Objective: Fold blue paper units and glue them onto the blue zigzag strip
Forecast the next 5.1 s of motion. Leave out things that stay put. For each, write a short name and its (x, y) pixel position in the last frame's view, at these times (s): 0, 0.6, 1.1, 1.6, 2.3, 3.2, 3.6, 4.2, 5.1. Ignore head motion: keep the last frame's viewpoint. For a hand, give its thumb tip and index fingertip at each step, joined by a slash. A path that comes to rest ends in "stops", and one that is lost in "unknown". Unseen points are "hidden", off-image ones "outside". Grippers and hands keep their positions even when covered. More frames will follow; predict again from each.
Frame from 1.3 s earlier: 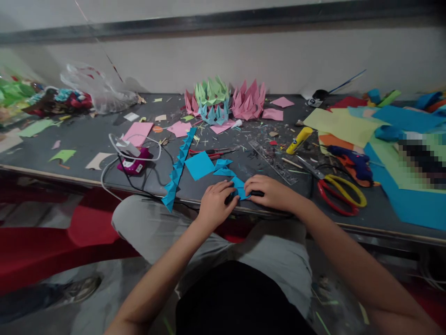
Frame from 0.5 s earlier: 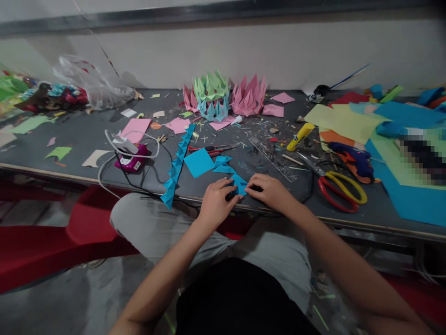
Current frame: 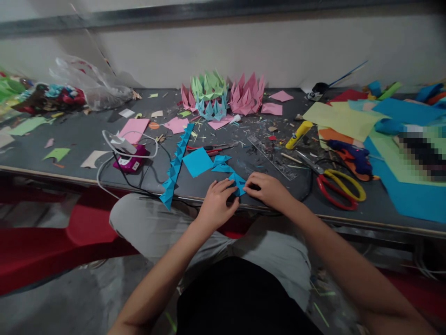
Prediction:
blue paper origami unit: (238, 183) (235, 184) (236, 183) (236, 183) (229, 182) (239, 197) (241, 198) stops
left hand: (237, 198)/(240, 190) (241, 209)/(246, 196) (235, 210)/(240, 201) (230, 194)/(234, 185) (232, 194)/(231, 195) (230, 190)/(233, 190) (228, 199)/(230, 196) (236, 192)/(238, 187) (236, 193)/(237, 189)
right hand: (245, 188)/(246, 190) (244, 191)/(247, 189) (249, 189)/(248, 188) (248, 189)/(246, 190) (239, 201)/(232, 193) (241, 186)/(235, 181) (240, 187)/(241, 186) (247, 187)/(239, 188) (248, 190)/(241, 191)

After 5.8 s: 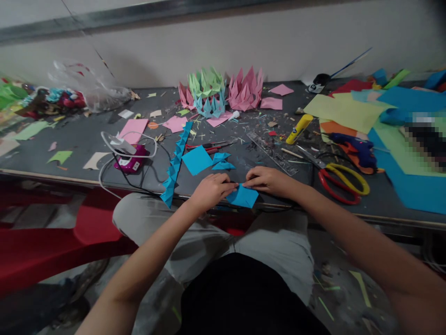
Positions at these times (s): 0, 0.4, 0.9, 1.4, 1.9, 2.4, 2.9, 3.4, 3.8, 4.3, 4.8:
blue paper origami unit: (242, 196) (243, 197) (241, 196) (239, 196) (242, 190) (240, 187) (243, 184) (237, 182) stops
left hand: (235, 190)/(238, 187) (234, 190)/(236, 186) (235, 190)/(233, 188) (235, 190)/(234, 187) (233, 192)/(234, 181) (249, 197)/(240, 185) (238, 185)/(240, 184) (240, 194)/(240, 195) (240, 195)/(241, 195) (240, 195)/(240, 195) (240, 207)/(245, 198)
right hand: (248, 187)/(241, 189) (249, 187)/(240, 187) (253, 186)/(246, 185) (246, 187)/(240, 185) (251, 200)/(244, 191) (249, 190)/(244, 190) (253, 189)/(249, 192) (247, 190)/(247, 193) (245, 190)/(249, 193) stops

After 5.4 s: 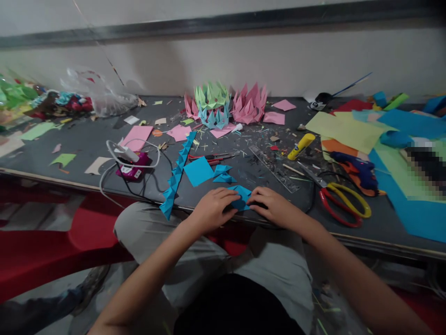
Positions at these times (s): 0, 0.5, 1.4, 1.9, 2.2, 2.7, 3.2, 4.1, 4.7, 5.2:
left hand: (236, 210)/(240, 199) (232, 205)/(232, 204) (233, 204)/(232, 204) (231, 203)/(231, 204) (230, 202)/(230, 204) (229, 202)/(229, 205) (229, 202)/(230, 201) (220, 221)/(232, 205) (223, 224)/(234, 207) (222, 193)/(218, 187)
right hand: (251, 206)/(245, 206) (248, 208)/(242, 204) (249, 214)/(235, 208) (248, 215)/(235, 210) (248, 214)/(234, 209) (248, 214)/(234, 208) (249, 214)/(236, 209) (251, 216)/(236, 210) (242, 211)/(236, 211) (241, 210)/(235, 211)

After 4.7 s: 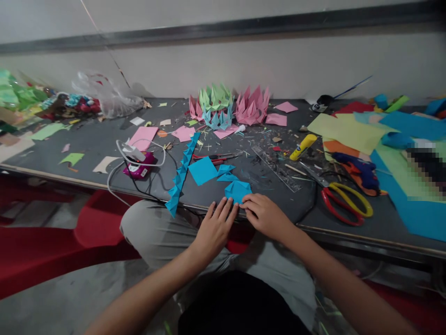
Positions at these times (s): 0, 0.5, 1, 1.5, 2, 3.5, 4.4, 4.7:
blue paper origami unit: (238, 192) (239, 191) (242, 191) (239, 192) (240, 198) stops
left hand: (227, 222)/(238, 205) (227, 191)/(223, 185) (234, 188)/(235, 191) (230, 192)/(236, 183) (231, 201)/(234, 190) (231, 199)/(235, 193) (238, 219)/(244, 209) (241, 232)/(246, 214)
right hand: (246, 209)/(240, 209) (245, 207)/(239, 208) (243, 207)/(239, 207) (243, 206)/(239, 208) (243, 188)/(243, 186) (250, 199)/(249, 198) stops

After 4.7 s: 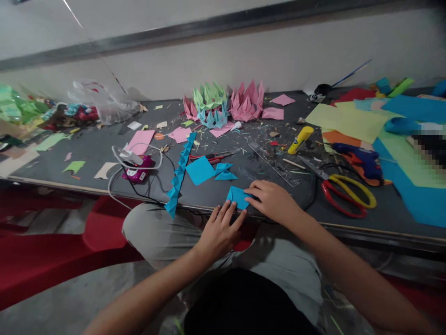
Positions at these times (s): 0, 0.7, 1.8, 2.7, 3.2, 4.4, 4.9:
left hand: (240, 230)/(245, 212) (237, 229)/(243, 210) (241, 231)/(243, 211) (229, 198)/(229, 197) (234, 207)/(229, 201) (228, 198)/(238, 197) (228, 203)/(238, 201)
right hand: (247, 198)/(245, 193) (243, 201)/(241, 200) (247, 199)/(242, 196) (246, 194)/(243, 195) (244, 200)/(242, 197) (254, 196)/(240, 197) (253, 201)/(240, 201)

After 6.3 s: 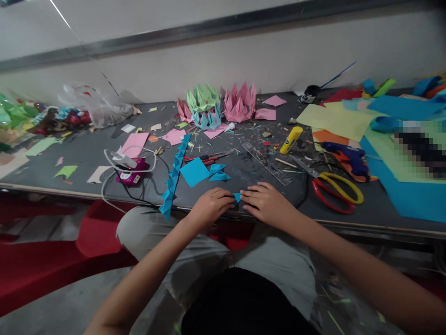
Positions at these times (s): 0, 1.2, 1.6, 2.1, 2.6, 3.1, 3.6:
blue paper origami unit: (237, 197) (235, 199) (236, 200) (236, 206) (215, 173) stops
left hand: (233, 205)/(235, 203) (231, 196)/(228, 200) (230, 197)/(229, 196) (229, 214)/(233, 202) (212, 172)/(211, 167) (196, 173)/(194, 168) (197, 175)/(194, 170)
right hand: (244, 206)/(239, 198) (236, 196)/(240, 197) (238, 194)/(241, 195) (242, 193)/(241, 192) (247, 194)/(243, 196) (239, 171)/(234, 172) (237, 171)/(236, 173)

